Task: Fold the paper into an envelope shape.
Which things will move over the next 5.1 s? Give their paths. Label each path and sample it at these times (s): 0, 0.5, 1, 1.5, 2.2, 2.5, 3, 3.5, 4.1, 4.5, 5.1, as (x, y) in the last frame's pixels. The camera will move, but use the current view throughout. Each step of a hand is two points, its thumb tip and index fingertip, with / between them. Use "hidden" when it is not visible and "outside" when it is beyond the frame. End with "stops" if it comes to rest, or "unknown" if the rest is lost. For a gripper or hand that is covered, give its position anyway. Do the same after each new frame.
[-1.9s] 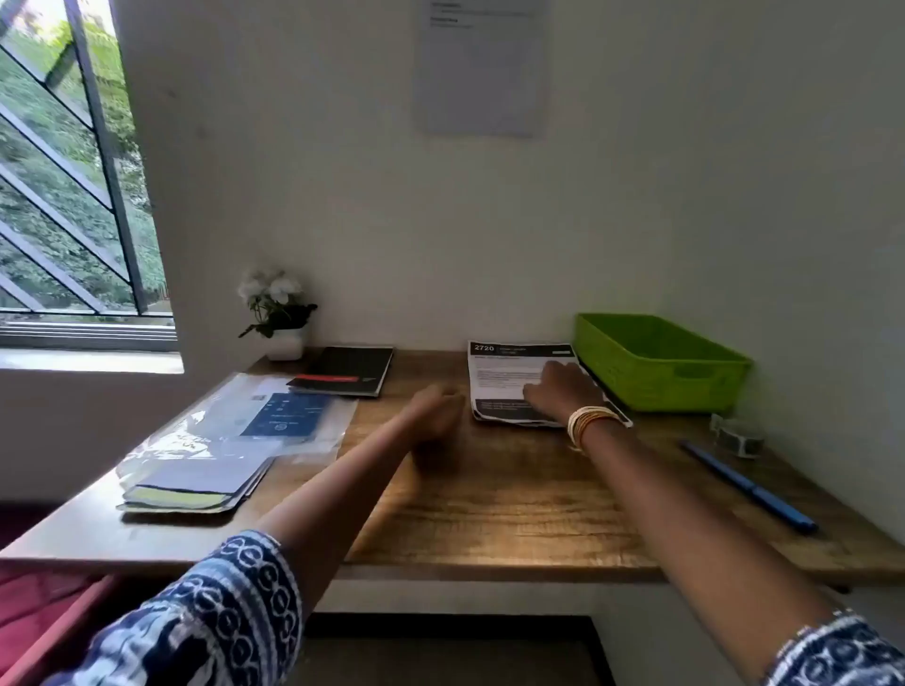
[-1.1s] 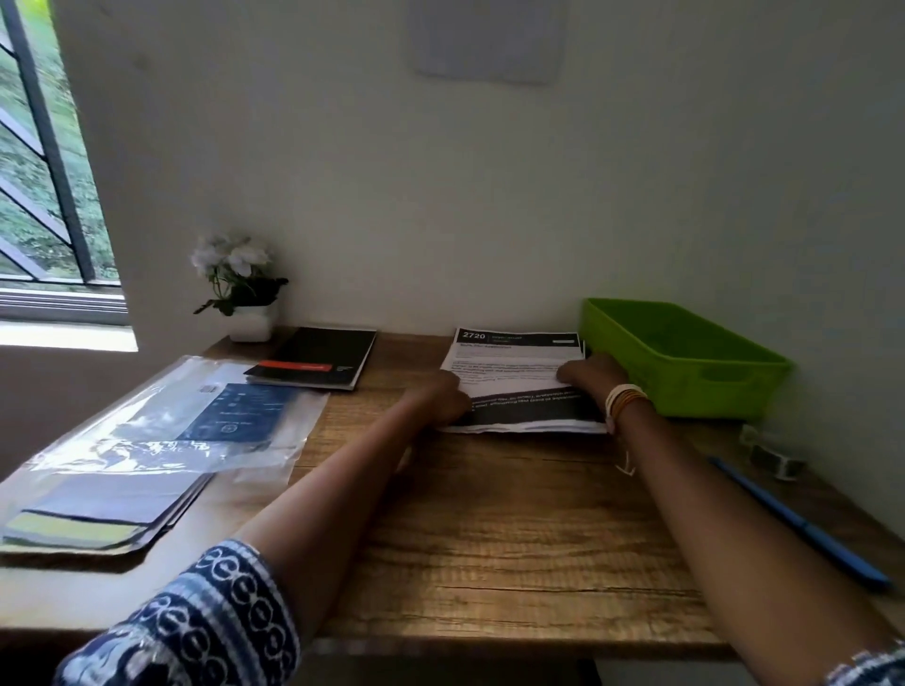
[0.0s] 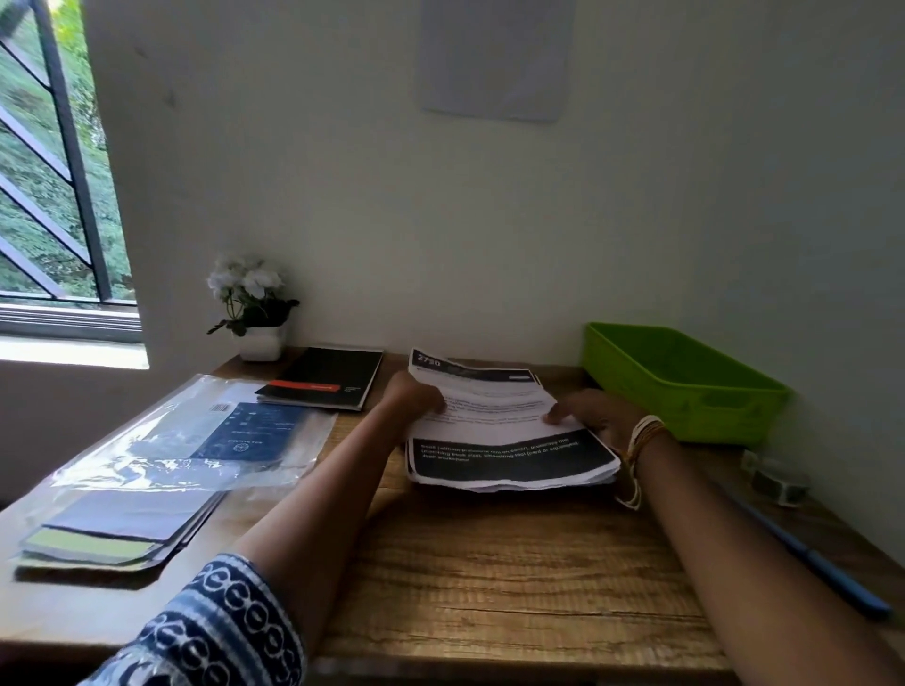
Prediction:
stack of printed papers: (498, 423) (501, 386) (535, 294) (524, 310) (540, 396) (527, 399) (527, 410) stops
printed paper sheet: (498, 420) (498, 390) (521, 314) (512, 323) (530, 398) (518, 399) (528, 391) (517, 395) (480, 391) (464, 400) (473, 437)
left hand: (442, 410)/(434, 392) (451, 376)/(438, 358) (471, 313)/(451, 271) (452, 346)/(445, 331) (476, 409)/(470, 403) (468, 406)/(468, 395) (463, 412)/(459, 397) (464, 410)/(462, 392) (423, 367)/(410, 371) (394, 403)/(375, 393) (367, 433)/(373, 406)
right hand: (544, 428)/(537, 422) (556, 378)/(554, 354) (563, 341)/(567, 309) (567, 371)/(568, 337) (592, 406)/(597, 397) (537, 394)/(552, 384) (475, 436)/(485, 420) (490, 411)/(528, 409) (503, 390)/(500, 383) (562, 427)/(549, 422) (586, 476)/(567, 474)

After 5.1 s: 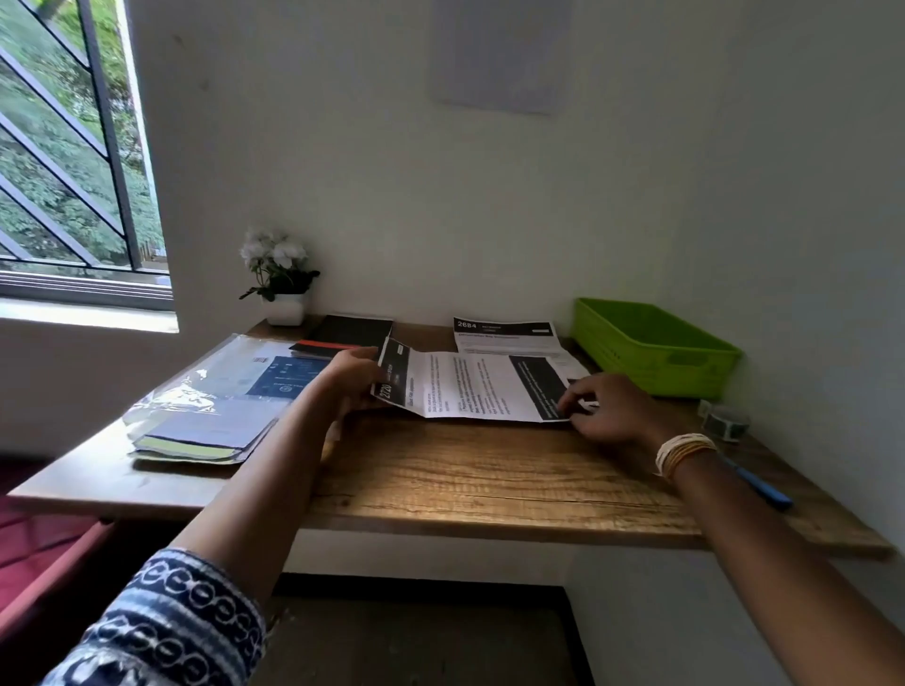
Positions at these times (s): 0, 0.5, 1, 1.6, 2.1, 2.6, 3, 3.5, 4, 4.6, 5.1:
printed paper sheet: (478, 385) (482, 380) (488, 381) (497, 385) (499, 383) (503, 379) (493, 376) (500, 384) (491, 382) (494, 382) (513, 383)
left hand: (390, 380)/(393, 360) (394, 382)/(391, 366) (413, 336)/(427, 345) (440, 367)/(452, 370) (412, 380)/(412, 370) (426, 370)/(430, 377) (442, 358)/(435, 358) (483, 361)/(490, 372) (463, 375)/(452, 357) (473, 351)/(465, 340) (488, 392)/(497, 389)
right hand: (570, 415)/(555, 414) (423, 400)/(427, 384) (469, 400)/(468, 384) (466, 402)/(466, 385) (457, 417)/(460, 409) (474, 395)/(472, 392) (498, 378)/(483, 374) (508, 365)/(510, 366) (497, 388)/(498, 374) (496, 364)/(486, 382) (531, 382)/(534, 384)

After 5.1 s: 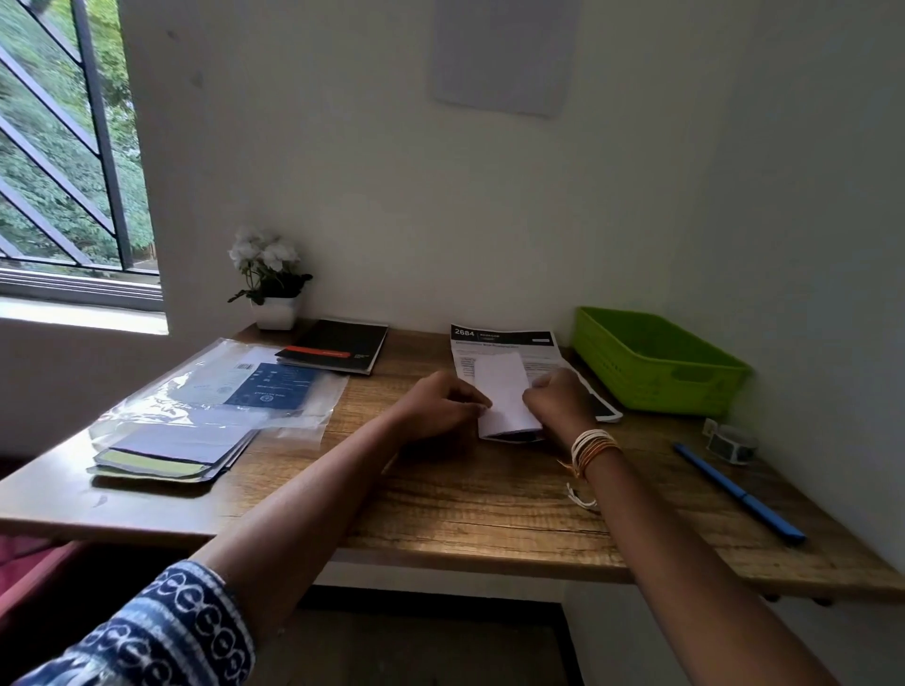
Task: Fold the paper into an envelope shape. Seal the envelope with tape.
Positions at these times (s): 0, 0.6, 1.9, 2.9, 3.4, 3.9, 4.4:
printed paper sheet: (506, 396) (492, 415) (487, 446) (504, 432) (516, 443) stops
left hand: (479, 405)/(489, 402) (467, 407)/(485, 392) (461, 463)/(469, 426) (456, 443)/(467, 427) (360, 443)/(370, 422) (148, 439)/(175, 414) (123, 438)/(159, 403)
right hand: (526, 395)/(530, 396) (528, 406)/(503, 394) (452, 475)/(465, 433) (532, 458)/(536, 426) (396, 455)/(397, 426) (213, 464)/(218, 452) (173, 464)/(189, 440)

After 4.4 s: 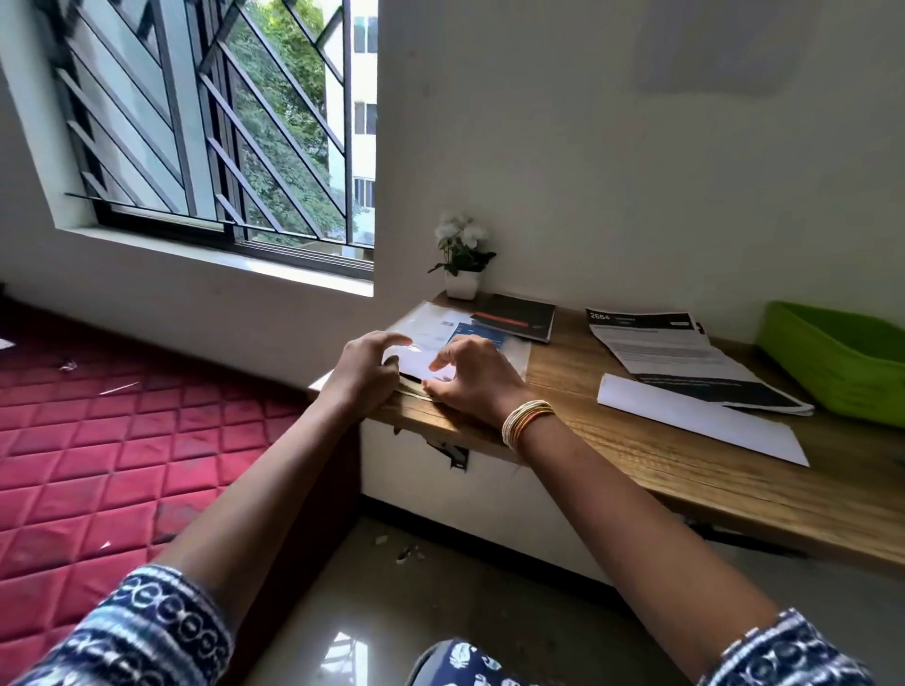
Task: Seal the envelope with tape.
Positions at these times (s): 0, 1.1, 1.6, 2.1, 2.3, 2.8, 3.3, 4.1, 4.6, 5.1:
white envelope: (414, 362) (414, 362) (405, 352) (409, 356) (420, 358) (460, 327) (537, 334) (527, 345) (515, 350) (523, 341)
left hand: (390, 360)/(410, 339) (381, 364)/(409, 328) (382, 366)/(411, 305) (384, 369)/(412, 306) (391, 370)/(423, 331) (427, 332)/(422, 318) (477, 335)/(502, 316) unknown
right hand: (427, 382)/(433, 368) (412, 371)/(428, 369) (392, 371)/(414, 364) (403, 376)/(416, 374) (421, 364)/(427, 365) (480, 267)/(477, 311) (523, 331)/(509, 342) (554, 355)/(556, 344) (555, 359)/(559, 344) (607, 398)/(638, 399)

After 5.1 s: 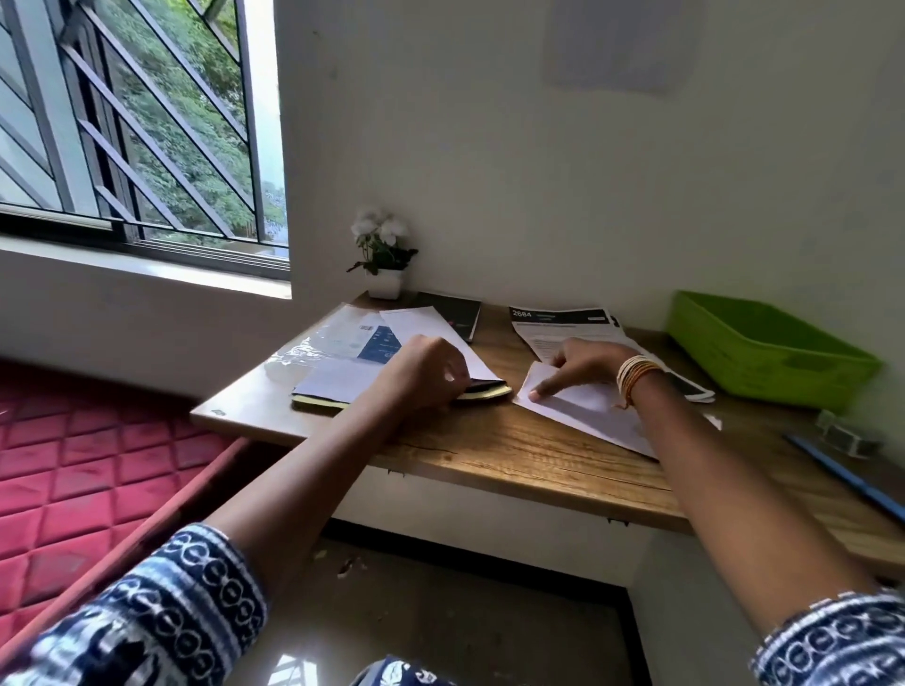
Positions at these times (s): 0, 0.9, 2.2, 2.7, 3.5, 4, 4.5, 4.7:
printed paper sheet: (601, 409) (545, 437) (526, 376) (508, 376) (498, 375) (503, 373) hidden hidden
white envelope: (440, 344) (421, 335) (450, 334) (451, 335) (470, 336) (479, 337) (488, 347) (488, 349)
left hand: (463, 377)/(467, 377) (489, 367)/(478, 374) (488, 362)/(486, 364) (483, 364)/(482, 362) (489, 365)/(485, 364) (487, 363)/(489, 356) (496, 385)/(502, 371) (495, 385)/(506, 376)
right hand: (525, 397)/(556, 395) (495, 358)/(507, 358) (533, 365)/(551, 362) (527, 367)/(526, 365) (511, 367)/(516, 358) (522, 397)/(507, 367) (525, 383)/(523, 373) (521, 381)/(517, 376)

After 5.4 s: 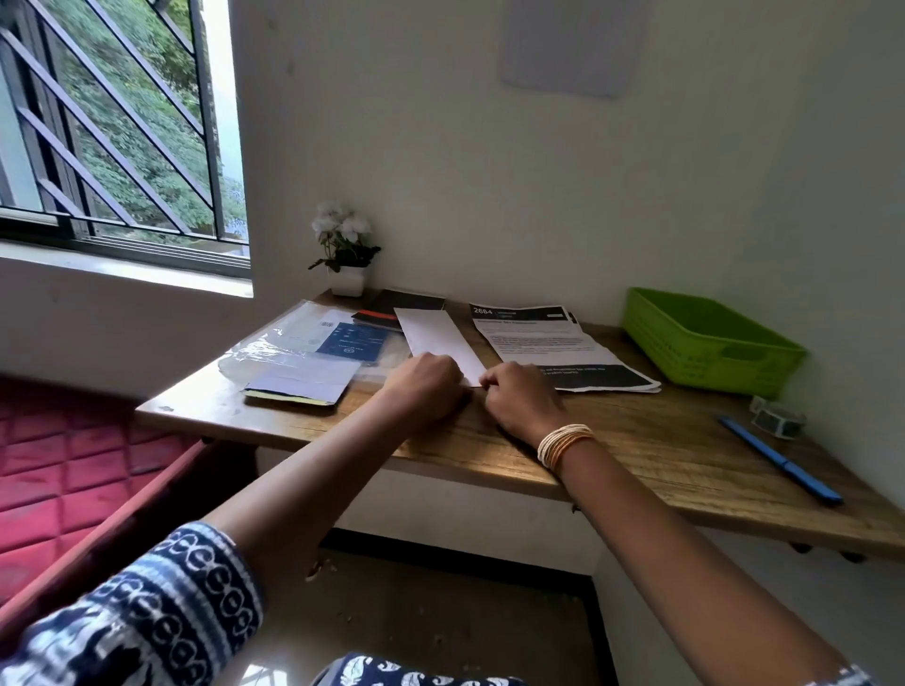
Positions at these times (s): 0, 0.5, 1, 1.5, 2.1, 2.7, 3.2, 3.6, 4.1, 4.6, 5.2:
white envelope: (441, 344) (452, 340) (450, 324) (473, 270) (548, 381) (563, 404) stops
small tape roll: (778, 419) (778, 419) (778, 419) (778, 419) (778, 419) (778, 419) (778, 412) (703, 380) (606, 368) (604, 356) (589, 346)
left hand: (466, 381)/(452, 385) (474, 383)/(461, 375) (457, 353)/(455, 364) (401, 300)/(417, 300) (457, 366)/(452, 327) (519, 375)/(525, 374) (613, 403)/(617, 401) (604, 385)/(614, 376) (591, 364)/(571, 322) (582, 349)/(585, 334) (572, 337)/(570, 320)
right hand: (489, 384)/(479, 386) (507, 359)/(498, 359) (480, 341)/(479, 345) (508, 301)/(511, 305) (643, 400)/(635, 393) (674, 408)/(672, 418) (756, 405)/(772, 411) (712, 371)/(707, 368) (615, 356)/(615, 349) (617, 348)/(614, 338) (597, 345)/(593, 328)

